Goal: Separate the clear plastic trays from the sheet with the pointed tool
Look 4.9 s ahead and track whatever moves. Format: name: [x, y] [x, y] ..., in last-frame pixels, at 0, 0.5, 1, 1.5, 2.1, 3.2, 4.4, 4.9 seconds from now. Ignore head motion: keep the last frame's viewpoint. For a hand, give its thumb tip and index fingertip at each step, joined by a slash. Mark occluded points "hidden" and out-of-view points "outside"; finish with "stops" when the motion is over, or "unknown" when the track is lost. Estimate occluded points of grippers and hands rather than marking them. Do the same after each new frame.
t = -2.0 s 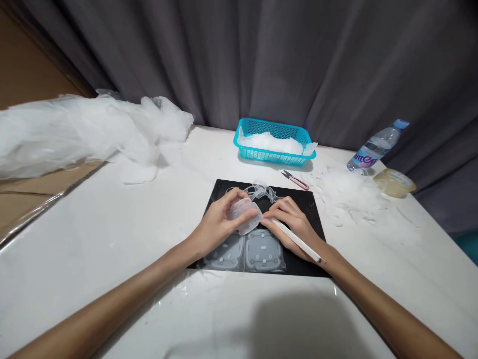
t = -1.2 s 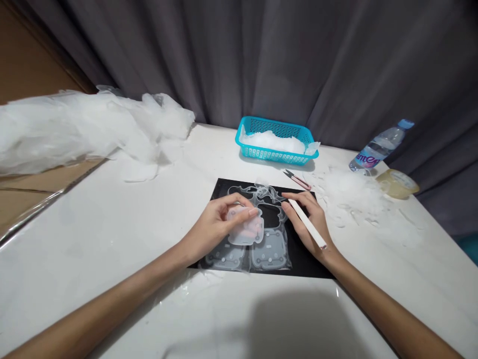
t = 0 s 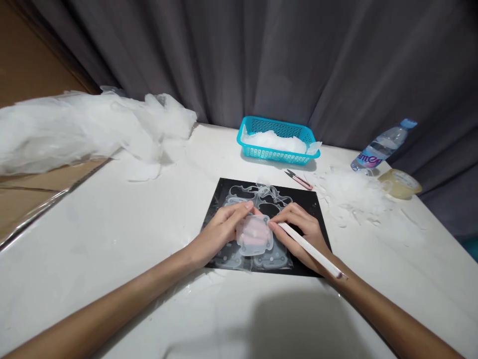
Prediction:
white pointed tool: [310, 249] [307, 260] [303, 262] [309, 246] [303, 139] [266, 237] [266, 258] [266, 250]
clear plastic tray: [254, 235] [255, 238] [256, 240] [264, 228] hidden hidden hidden hidden
left hand: [256, 202]/[260, 219] [256, 204]/[261, 222] [255, 203]/[266, 223] [256, 214]/[256, 222] [249, 246]/[252, 222] [234, 243]/[243, 205] stops
right hand: [274, 224]/[270, 228] [275, 226]/[272, 231] [277, 226]/[275, 233] [282, 212]/[282, 219] [284, 124]/[286, 138] [239, 236]/[238, 236] stops

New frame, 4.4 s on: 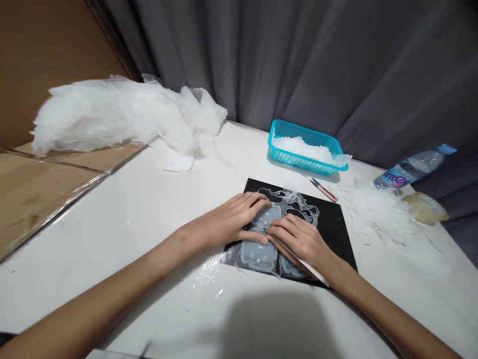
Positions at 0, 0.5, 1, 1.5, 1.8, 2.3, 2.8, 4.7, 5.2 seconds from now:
white pointed tool: [300, 261] [302, 254] [300, 254] [306, 264] [302, 264] [309, 265] [304, 248] [317, 250] [314, 224]
clear plastic tray: [267, 217] [267, 217] [267, 217] [267, 217] [267, 217] [265, 210] [268, 214] hidden [263, 199]
clear plastic tray: [259, 253] [259, 253] [259, 253] [259, 253] [259, 253] [259, 238] [262, 244] hidden [260, 225]
clear plastic tray: [294, 265] [294, 265] [294, 265] [294, 265] [294, 265] [294, 265] [294, 265] [289, 239] [293, 239]
clear plastic sheet with cutouts: [292, 203] [292, 203] [292, 203] [292, 203] [292, 203] [293, 201] [295, 201] [282, 201] [285, 204]
left hand: [271, 244]/[276, 209] [270, 244]/[275, 208] [271, 246]/[274, 209] [271, 245]/[274, 209] [271, 245]/[275, 209] [273, 229]/[256, 196] [279, 231]/[261, 234] unknown
right hand: [273, 237]/[268, 236] [275, 238]/[272, 238] [274, 240]/[270, 237] [277, 238]/[276, 242] [272, 236]/[272, 237] [275, 229]/[271, 221] [276, 232]/[271, 230] [289, 217]/[287, 225] [289, 203]/[281, 196]

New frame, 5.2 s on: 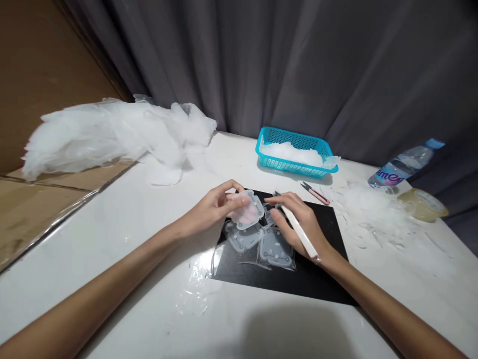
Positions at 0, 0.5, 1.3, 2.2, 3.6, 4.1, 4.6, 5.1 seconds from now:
white pointed tool: [300, 232] [295, 237] [301, 225] [302, 252] [301, 241] [300, 244] [303, 243] [345, 147]
clear plastic tray: [246, 210] [242, 219] [204, 198] [246, 234] [257, 229] [260, 229] [259, 223] [334, 125]
clear plastic sheet with cutouts: [272, 212] [284, 209] [277, 216] [279, 207] stops
left hand: [252, 201]/[243, 200] [259, 214]/[247, 212] [223, 182]/[223, 192] [261, 220]/[255, 225] [260, 228]/[263, 220] [261, 233]/[264, 220] [257, 224]/[260, 214] [252, 222]/[249, 213]
right hand: [275, 211]/[266, 205] [259, 227]/[259, 232] [279, 205]/[280, 211] [271, 223]/[265, 230] [272, 215]/[273, 224] [274, 214]/[273, 222] [274, 214]/[274, 220] [340, 121]/[331, 130]

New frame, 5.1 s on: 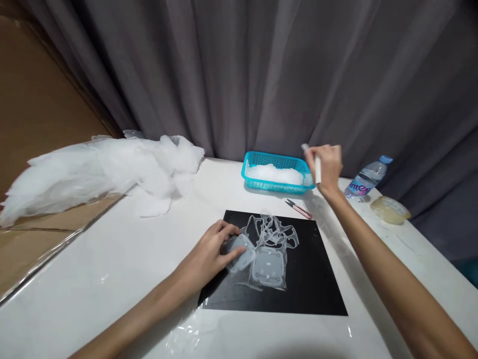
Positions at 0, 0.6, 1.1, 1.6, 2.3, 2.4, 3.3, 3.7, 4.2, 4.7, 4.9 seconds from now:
white pointed tool: [318, 170] [304, 281] [313, 263] [314, 284] [279, 289] [279, 291] [286, 317] [284, 317] [293, 323] [274, 319] [281, 320]
clear plastic tray: [239, 253] [240, 266] [243, 266] [241, 270] [233, 268] [234, 268] [237, 269] [237, 268] [240, 268] [239, 268] [240, 261]
clear plastic tray: [269, 267] [272, 272] [275, 272] [275, 272] [278, 263] stops
left hand: [244, 246]/[241, 237] [252, 270]/[248, 247] [256, 269]/[247, 253] [248, 255]/[247, 237] [238, 283]/[247, 261] [238, 286]/[247, 261] [238, 287]/[252, 260] [240, 288]/[252, 258] [240, 287]/[239, 265] [239, 283]/[243, 253] [237, 263]/[227, 257]
right hand: [310, 150]/[306, 156] [274, 262]/[266, 257] [283, 256]/[281, 255] [282, 274]/[277, 272] [251, 291]/[246, 290] [251, 291]/[245, 290] [255, 287]/[251, 295] [248, 290]/[250, 291] [259, 288]/[257, 296] [247, 288]/[242, 276] [252, 279]/[244, 266]

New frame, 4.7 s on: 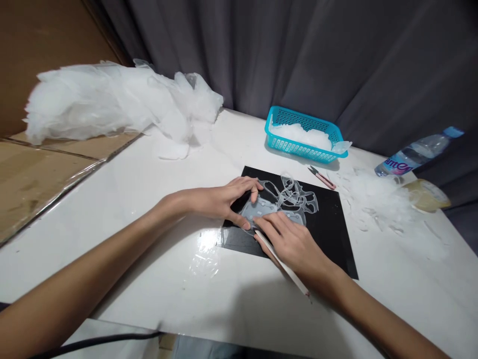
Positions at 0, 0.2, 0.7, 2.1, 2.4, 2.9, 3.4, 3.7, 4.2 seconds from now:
white pointed tool: [283, 264] [292, 266] [305, 250] [357, 207] [338, 239] [318, 244] [314, 272] [322, 253] [331, 250]
clear plastic tray: [258, 212] [260, 205] [260, 199] [302, 182] [277, 200] [265, 208] [220, 161] [248, 190] [260, 205]
clear plastic tray: [293, 220] [294, 219] [281, 227] [297, 206] [297, 205] [284, 208] [273, 211] [276, 224] [277, 230]
clear plastic sheet with cutouts: [292, 195] [293, 195] [293, 188] [285, 190] [302, 188] [298, 190] [293, 193] stops
left hand: [251, 229]/[256, 205] [252, 212]/[240, 205] [281, 203]/[276, 208] [264, 208]/[251, 208] [285, 217]/[284, 196] [281, 208]/[268, 199] [236, 154]/[229, 158] [257, 167]/[251, 171] [265, 174]/[271, 192]
right hand: [258, 235]/[254, 224] [265, 228]/[258, 216] [284, 213]/[278, 201] [326, 182]/[319, 181] [297, 222]/[286, 214] [285, 216]/[279, 213] [288, 224]/[281, 228] [291, 217]/[283, 216] [292, 236]/[291, 230]

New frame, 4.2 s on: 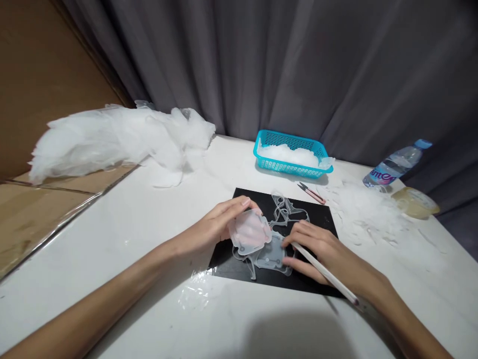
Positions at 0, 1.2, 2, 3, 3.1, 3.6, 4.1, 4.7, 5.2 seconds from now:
white pointed tool: [325, 271] [337, 267] [324, 281] [312, 270] [310, 266] [309, 258] [327, 261] [321, 264] [335, 270]
clear plastic tray: [249, 230] [255, 230] [259, 236] [259, 196] [261, 175] [286, 181] [274, 183] stops
clear plastic tray: [273, 252] [289, 265] [292, 267] [290, 257] [288, 254] [287, 248] [288, 247] [285, 244] [286, 238]
left hand: [253, 200]/[261, 215] [258, 204]/[267, 217] [256, 199]/[270, 221] [261, 192]/[264, 176] [264, 172]/[267, 155] [293, 183]/[294, 175] [281, 228]/[282, 198] [285, 231]/[281, 227] [288, 254]/[284, 256]
right hand: [286, 259]/[284, 252] [299, 248]/[303, 251] [297, 248]/[305, 251] [294, 240]/[302, 240] [293, 238]/[301, 238] [291, 232]/[299, 233] [294, 236]/[294, 237] [287, 246]/[284, 237] [288, 250]/[285, 243]

